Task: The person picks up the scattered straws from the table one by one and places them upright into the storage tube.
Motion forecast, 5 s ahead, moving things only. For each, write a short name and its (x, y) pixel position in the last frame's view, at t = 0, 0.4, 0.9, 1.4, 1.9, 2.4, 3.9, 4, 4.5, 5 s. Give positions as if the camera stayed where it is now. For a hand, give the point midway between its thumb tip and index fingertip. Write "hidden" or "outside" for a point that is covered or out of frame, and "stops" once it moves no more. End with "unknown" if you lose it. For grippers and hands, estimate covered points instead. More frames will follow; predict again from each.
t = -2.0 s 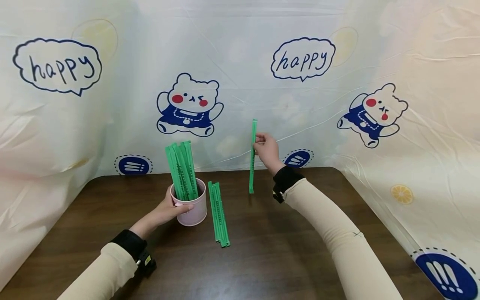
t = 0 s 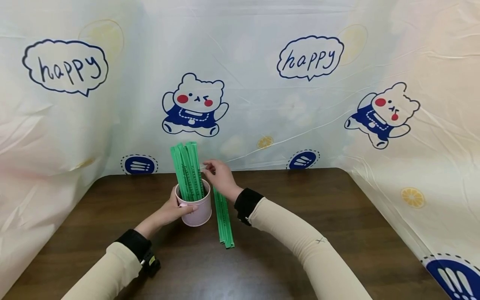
green wrapped straw: (227, 215) (227, 215) (227, 215) (228, 215) (235, 212) (255, 193) (207, 141) (204, 147) (201, 172) (199, 176)
right hand: (196, 168) (212, 179) (219, 200) (220, 201) (223, 200) (247, 176) (202, 130) (198, 136) (193, 162) (195, 166)

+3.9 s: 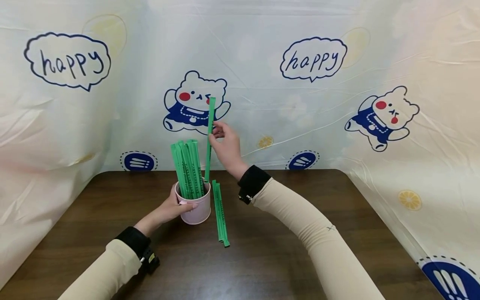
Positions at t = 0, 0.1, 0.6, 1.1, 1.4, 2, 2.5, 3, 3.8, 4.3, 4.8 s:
green wrapped straw: (209, 140) (206, 145) (202, 170) (200, 174) hidden hidden hidden hidden hidden hidden hidden
green wrapped straw: (222, 215) (222, 215) (222, 215) (222, 215) (222, 215) (222, 215) (225, 215) (235, 213) (256, 191) (253, 158) (229, 139)
right hand: (204, 129) (200, 134) (194, 160) (196, 165) (207, 165) (214, 195) (215, 201) (226, 199) (248, 175) (245, 144) (223, 126)

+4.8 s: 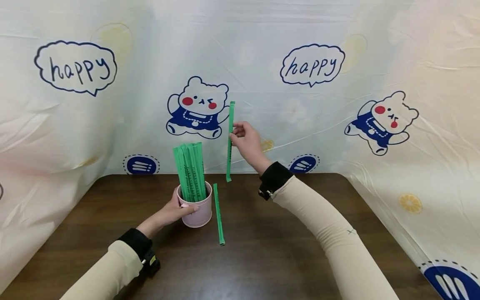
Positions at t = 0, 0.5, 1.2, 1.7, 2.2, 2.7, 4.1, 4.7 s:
green wrapped straw: (230, 142) (207, 145) (202, 176) hidden hidden hidden hidden hidden
green wrapped straw: (218, 214) (218, 214) (218, 214) (218, 214) (218, 214) (220, 214) (252, 188) (246, 145)
right hand: (224, 130) (202, 135) (195, 167) (199, 165) (212, 191) (213, 199) (245, 175) (241, 137)

